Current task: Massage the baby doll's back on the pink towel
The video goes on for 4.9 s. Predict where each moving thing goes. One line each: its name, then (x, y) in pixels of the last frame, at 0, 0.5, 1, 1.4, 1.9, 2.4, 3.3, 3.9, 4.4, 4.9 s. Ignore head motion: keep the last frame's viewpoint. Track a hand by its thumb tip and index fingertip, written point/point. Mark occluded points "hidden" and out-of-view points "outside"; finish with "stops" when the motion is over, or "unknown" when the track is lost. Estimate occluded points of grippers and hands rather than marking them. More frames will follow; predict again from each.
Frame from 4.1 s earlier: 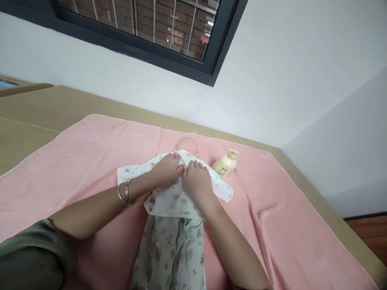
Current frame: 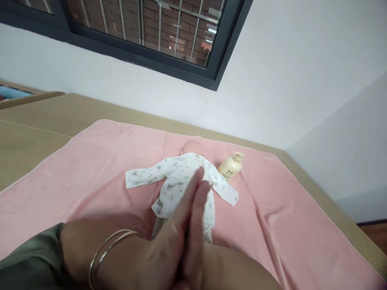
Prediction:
baby doll in white patterned pajamas: (183, 197) (183, 197) (183, 197) (183, 197) (185, 203) stops

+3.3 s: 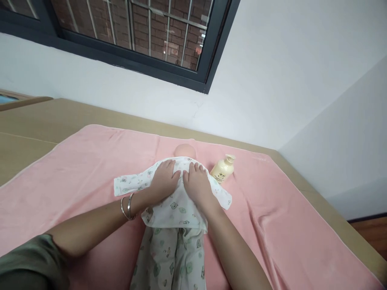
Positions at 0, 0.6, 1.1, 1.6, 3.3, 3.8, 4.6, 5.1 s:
left hand: (178, 170)/(178, 162) (181, 177)/(182, 167) (182, 179)/(181, 167) (181, 177)/(179, 168) (181, 178)/(183, 173) (181, 179)/(179, 177) (179, 172)/(177, 172) (181, 175)/(180, 174)
right hand: (185, 171)/(191, 162) (187, 169)/(190, 168) (189, 167)/(191, 166) (186, 171)/(188, 169) (187, 167)/(189, 169) (188, 169)/(189, 173) (185, 170)/(188, 167) (186, 170)/(191, 165)

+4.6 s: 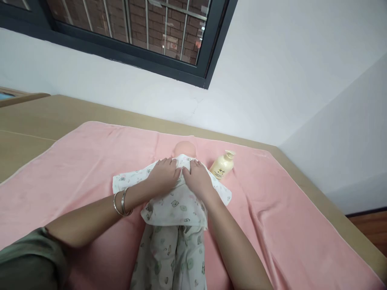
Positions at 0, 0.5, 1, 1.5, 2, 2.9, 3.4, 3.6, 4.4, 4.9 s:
left hand: (179, 169)/(177, 168) (181, 172)/(180, 170) (179, 169)/(177, 161) (181, 173)/(180, 166) (180, 172)/(178, 164) (180, 176)/(180, 165) (179, 169)/(177, 168) (179, 169)/(177, 167) (179, 170)/(180, 166) (172, 157)/(176, 149)
right hand: (185, 167)/(188, 164) (186, 166)/(191, 161) (187, 171)/(188, 171) (192, 163)/(191, 163) (188, 167)/(188, 169) (191, 163)/(190, 163) (186, 170)/(188, 170) (188, 168)/(189, 168) (192, 163)/(193, 152) (180, 169)/(179, 158)

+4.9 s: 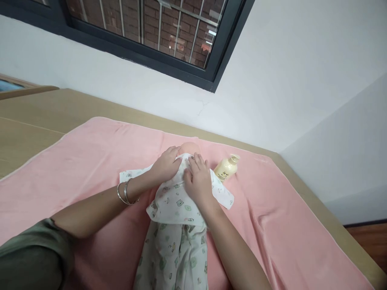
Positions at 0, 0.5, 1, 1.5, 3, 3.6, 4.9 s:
left hand: (178, 157)/(182, 150) (178, 157)/(182, 151) (178, 158)/(181, 150) (190, 153)/(195, 146) (191, 148)/(200, 154) (189, 144)/(207, 150) (167, 177)/(185, 145)
right hand: (186, 170)/(185, 159) (180, 175)/(179, 163) (174, 178)/(176, 163) (174, 179)/(178, 164) (230, 152)/(230, 156) (226, 152)/(227, 146) (121, 256)/(141, 200)

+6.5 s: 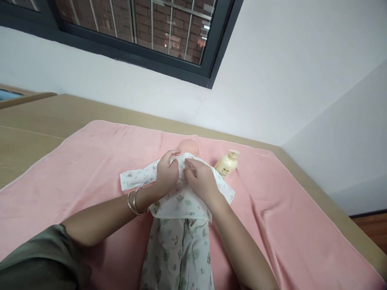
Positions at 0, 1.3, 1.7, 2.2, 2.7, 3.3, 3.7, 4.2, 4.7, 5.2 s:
left hand: (177, 159)/(180, 151) (178, 166)/(185, 160) (182, 164)/(183, 160) (185, 170)/(184, 161) (185, 174)/(186, 164) (185, 168)/(184, 164) (187, 173)/(186, 161) (184, 165)/(184, 159) (182, 160)/(185, 156) (183, 164)/(184, 160)
right hand: (189, 167)/(182, 164) (186, 168)/(187, 157) (189, 169)/(194, 160) (191, 165)/(195, 156) (192, 164)/(190, 161) (192, 166)/(189, 161) (192, 167)/(194, 158) (190, 167)/(190, 156) (189, 163)/(190, 154) (191, 164)/(193, 156)

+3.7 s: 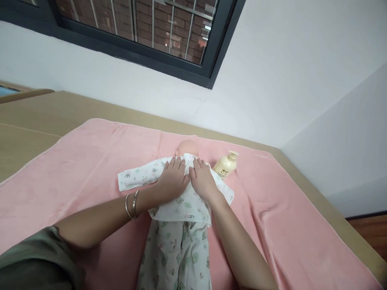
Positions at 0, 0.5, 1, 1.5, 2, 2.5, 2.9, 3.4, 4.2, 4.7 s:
baby doll in white patterned pajamas: (181, 204) (180, 202) (176, 196) (178, 200) stops
left hand: (186, 174)/(186, 161) (183, 166)/(184, 159) (182, 160)/(184, 156) (183, 164)/(183, 161) (184, 166)/(183, 159) (183, 161)/(183, 158) (183, 165)/(184, 160) (184, 168)/(184, 160) (184, 170)/(184, 165) (185, 162)/(182, 164)
right hand: (191, 167)/(193, 158) (189, 168)/(189, 156) (188, 164)/(190, 154) (190, 164)/(193, 156) (190, 160)/(192, 162) (188, 163)/(189, 162) (190, 160)/(194, 156) (191, 159)/(193, 160) (193, 158)/(194, 163) (190, 163)/(190, 167)

